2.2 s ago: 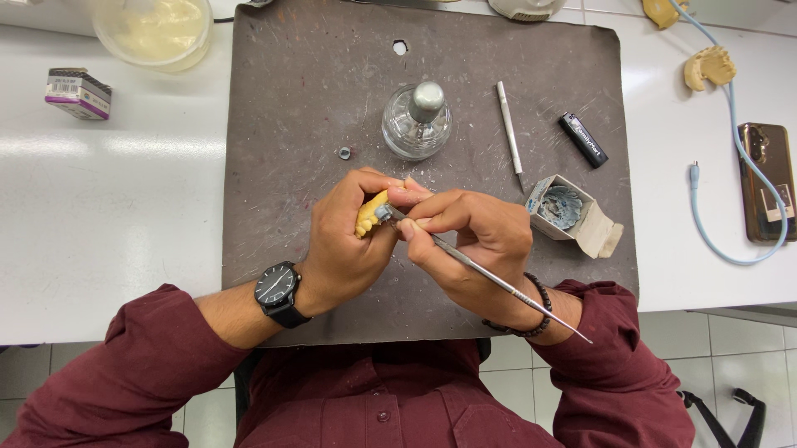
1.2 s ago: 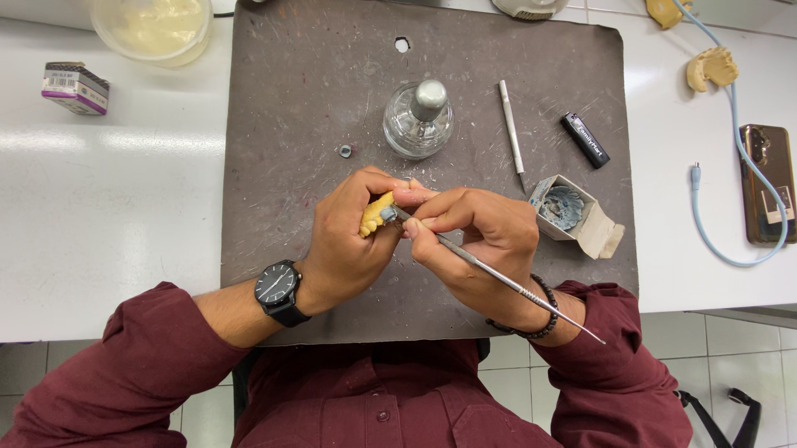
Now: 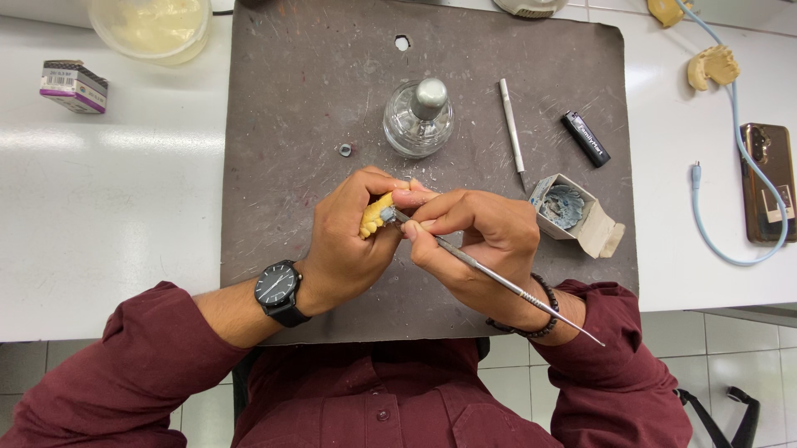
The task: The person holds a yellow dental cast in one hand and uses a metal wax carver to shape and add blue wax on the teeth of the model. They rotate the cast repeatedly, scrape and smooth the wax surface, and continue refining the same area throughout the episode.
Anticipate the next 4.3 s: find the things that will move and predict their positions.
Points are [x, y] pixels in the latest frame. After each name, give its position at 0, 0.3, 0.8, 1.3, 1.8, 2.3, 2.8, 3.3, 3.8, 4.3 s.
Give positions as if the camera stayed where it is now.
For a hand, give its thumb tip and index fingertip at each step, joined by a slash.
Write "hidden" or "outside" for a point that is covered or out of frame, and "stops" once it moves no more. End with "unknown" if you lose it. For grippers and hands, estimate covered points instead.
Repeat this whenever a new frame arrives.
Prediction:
yellow dental cast with blue wax: [376, 214] [374, 214] [374, 214] [374, 215] [374, 215] [379, 202] [391, 208] [390, 202] stops
metal wax carver: [498, 277] [492, 275] [490, 274] [494, 279] [489, 279] [515, 246] [488, 251] [490, 262] [525, 233] [509, 211]
left hand: [414, 214]/[401, 190] [411, 209]/[399, 188] [411, 209]/[397, 186] [413, 211]/[401, 190] [411, 214]/[396, 190] [416, 211]/[408, 195] [423, 229]/[397, 149] [422, 225]/[389, 143] [420, 210]/[402, 155] [424, 219]/[416, 192]
right hand: [409, 227]/[430, 232] [404, 229]/[421, 230] [404, 226]/[423, 231] [406, 224]/[425, 229] [402, 227]/[419, 229] [442, 199]/[460, 201] [422, 212]/[404, 189] [427, 220]/[424, 196] [479, 179]/[438, 176] [443, 181]/[441, 159]

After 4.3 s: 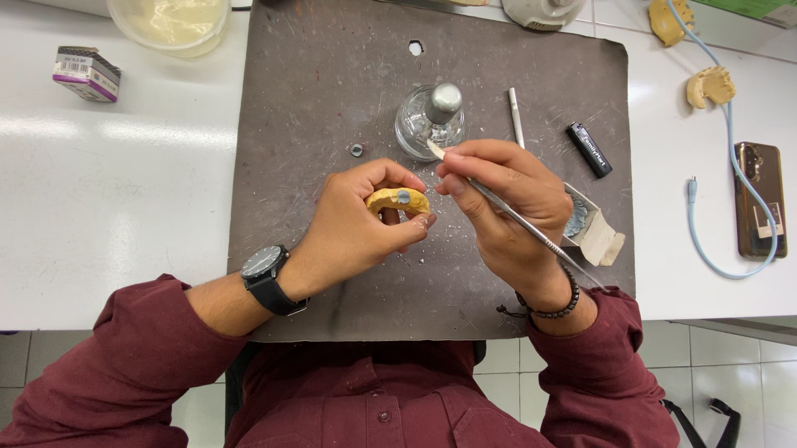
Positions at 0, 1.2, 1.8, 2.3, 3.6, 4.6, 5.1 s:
metal wax carver: [517, 217] [521, 226] [516, 235] [515, 244] [509, 258] [521, 248] [510, 254]
left hand: [431, 221]/[424, 194] [430, 211]/[423, 181] [429, 209]/[391, 158] [422, 206]/[390, 164] [416, 203]/[390, 177] [417, 206]/[382, 167] [419, 212]/[388, 169]
right hand: [453, 185]/[452, 163] [435, 198]/[444, 185] [431, 206]/[446, 207] [431, 204]/[449, 213] [425, 217]/[446, 225] [433, 211]/[456, 217] [424, 215]/[445, 222]

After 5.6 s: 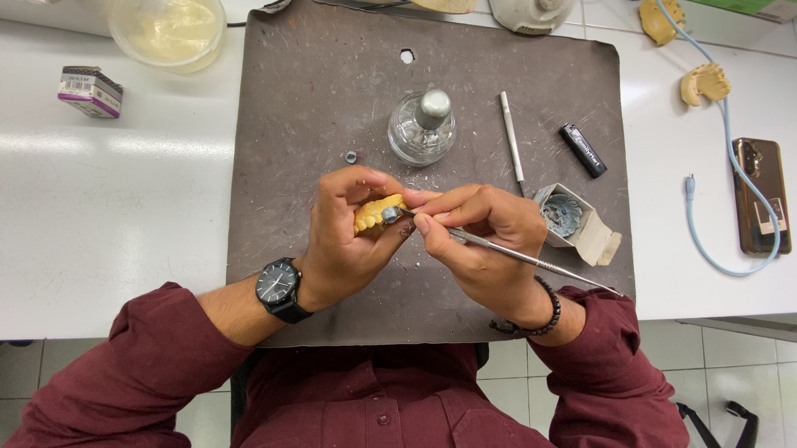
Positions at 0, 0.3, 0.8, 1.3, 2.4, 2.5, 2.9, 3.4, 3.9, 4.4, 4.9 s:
yellow dental cast with blue wax: [379, 213] [378, 210] [377, 210] [366, 205] [373, 210] [376, 207] [383, 191] stops
metal wax carver: [511, 253] [505, 263] [504, 258] [485, 250] [494, 227] [497, 224] [511, 202] [565, 211] [506, 198] [503, 210] [500, 205]
left hand: [415, 218]/[381, 178] [411, 216]/[378, 173] [410, 215]/[376, 172] [401, 210]/[366, 166] [408, 222]/[374, 157] [412, 223]/[379, 154] [414, 207]/[389, 144] [419, 208]/[389, 147] [413, 203]/[411, 176] [415, 200]/[413, 173] [424, 207]/[414, 159]
right hand: [423, 218]/[442, 225] [418, 221]/[438, 228] [417, 221]/[437, 228] [404, 217]/[421, 222] [421, 206]/[435, 209] [426, 200]/[440, 205] [445, 174]/[461, 179] [513, 165]/[447, 158] [442, 174]/[434, 153] [426, 193]/[433, 178] [430, 192]/[436, 175]

